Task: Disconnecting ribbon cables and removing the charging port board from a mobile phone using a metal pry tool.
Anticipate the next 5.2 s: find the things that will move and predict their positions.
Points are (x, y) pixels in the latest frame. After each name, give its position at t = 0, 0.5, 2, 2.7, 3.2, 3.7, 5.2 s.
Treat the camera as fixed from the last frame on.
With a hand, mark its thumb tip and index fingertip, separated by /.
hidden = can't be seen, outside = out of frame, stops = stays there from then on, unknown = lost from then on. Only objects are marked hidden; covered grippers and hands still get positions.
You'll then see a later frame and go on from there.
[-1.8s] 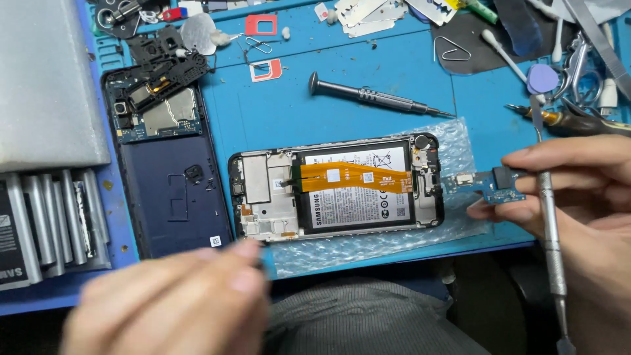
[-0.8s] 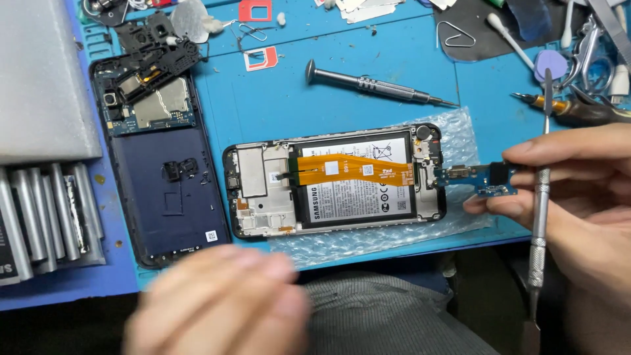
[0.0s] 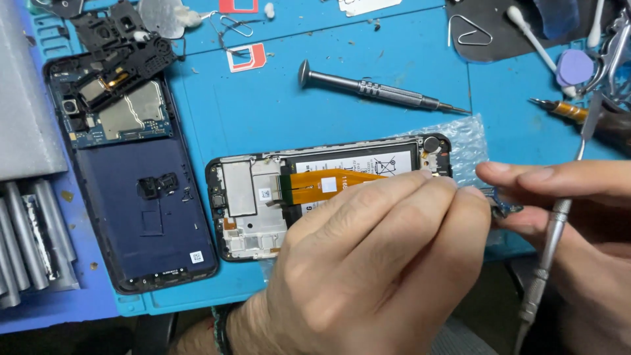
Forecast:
metal pry tool: (555, 227) (555, 229) (554, 260) (547, 256) (552, 261) (553, 262) (557, 265)
left hand: (457, 242)/(480, 201) (444, 216)/(465, 204) (438, 219)/(466, 198) (432, 217)/(459, 195) (434, 224)/(463, 196) (430, 219)/(462, 199) (437, 228)/(463, 198)
right hand: (506, 213)/(530, 174) (510, 218)/(530, 179) (527, 220)/(578, 187) (530, 215)/(584, 192) (530, 213)/(579, 186) (535, 212)/(583, 189) (542, 213)/(582, 191)

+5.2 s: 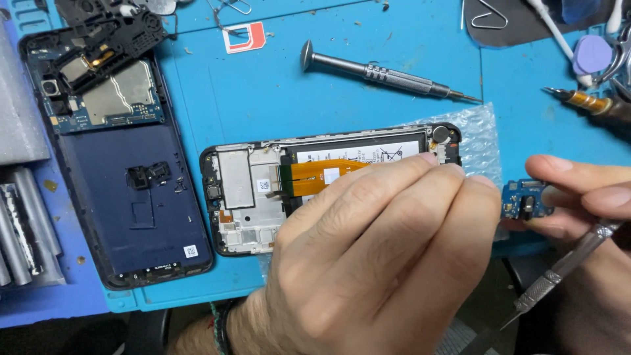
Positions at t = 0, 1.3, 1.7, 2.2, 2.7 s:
blue charging port board: (522, 199) (517, 196) (524, 233) (526, 223) (535, 167)
metal pry tool: (564, 264) (594, 118) (585, 119) (574, 121) (574, 121)
left hand: (455, 229)/(480, 195) (469, 242)/(491, 206) (499, 260)/(478, 229) (518, 251)/(474, 233) (516, 254)/(520, 198)
right hand: (549, 211)/(592, 188) outside/(596, 141) (602, 167)/(595, 156) (539, 190)/(551, 160) (546, 155)/(532, 102)

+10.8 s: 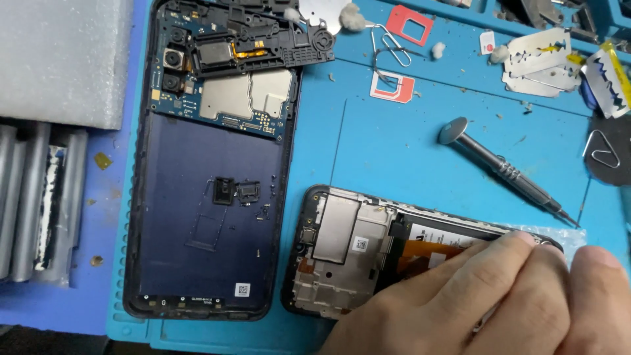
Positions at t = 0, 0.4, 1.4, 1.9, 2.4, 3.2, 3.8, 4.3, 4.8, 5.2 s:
blue charging port board: hidden (606, 316) outside outside (587, 311) (595, 311) (621, 300) outside outside outside
opened phone body with battery and orange ribbon cable: (419, 264) (419, 264) (419, 264) (419, 264) (419, 264) (419, 264) (419, 264) (419, 264) (464, 282) (450, 292)
left hand: outside/(568, 240) outside outside outside outside outside outside outside (428, 344)/(528, 292) (400, 334)/(470, 285)

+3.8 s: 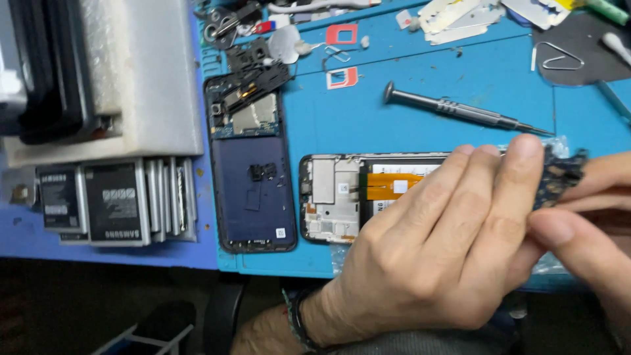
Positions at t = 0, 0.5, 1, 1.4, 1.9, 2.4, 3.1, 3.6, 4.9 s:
blue charging port board: (557, 177) (611, 151) outside outside outside outside hidden hidden (430, 231)
opened phone body with battery and orange ribbon cable: (409, 197) (409, 197) (439, 204) (442, 219) (258, 143) (254, 147) (247, 156) stops
thin pointed metal tweezers: hidden hidden hidden hidden hidden hidden hidden outside (583, 219)
left hand: (541, 237)/(526, 144) outside (418, 258)/(446, 185) (396, 256)/(429, 200) (249, 191)/(302, 183) (221, 187)/(295, 193) (494, 260)/(499, 242) (445, 283)/(447, 271) (404, 207)/(406, 236)

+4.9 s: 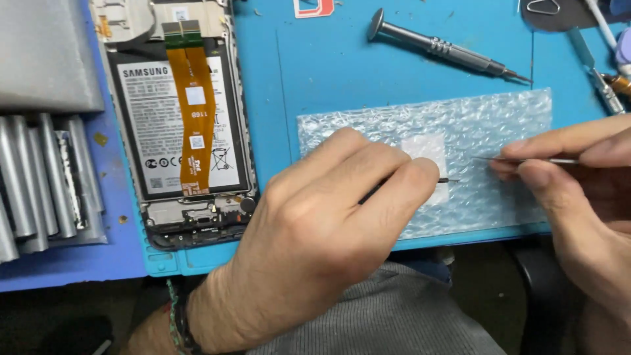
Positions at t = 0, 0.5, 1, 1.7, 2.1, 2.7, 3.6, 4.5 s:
blue charging port board: (444, 180) (442, 172) (429, 181) hidden hidden hidden hidden hidden
thin pointed metal tweezers: (552, 161) (557, 142) (530, 179) (507, 195) (497, 199) (500, 197) stops
left hand: (408, 155)/(412, 190) (402, 157)/(418, 174) (382, 150)/(390, 192) (376, 161)/(372, 220) (377, 169)/(370, 222) (369, 162)/(367, 222) (371, 156)/(365, 217) (383, 165)/(375, 213)
right hand: (534, 149)/(579, 150) (582, 182)/(568, 153) (521, 167)/(565, 165) (500, 195)/(508, 201) (488, 212)/(522, 209) (504, 199)/(518, 200) (506, 203)/(526, 199) (504, 210)/(523, 202)

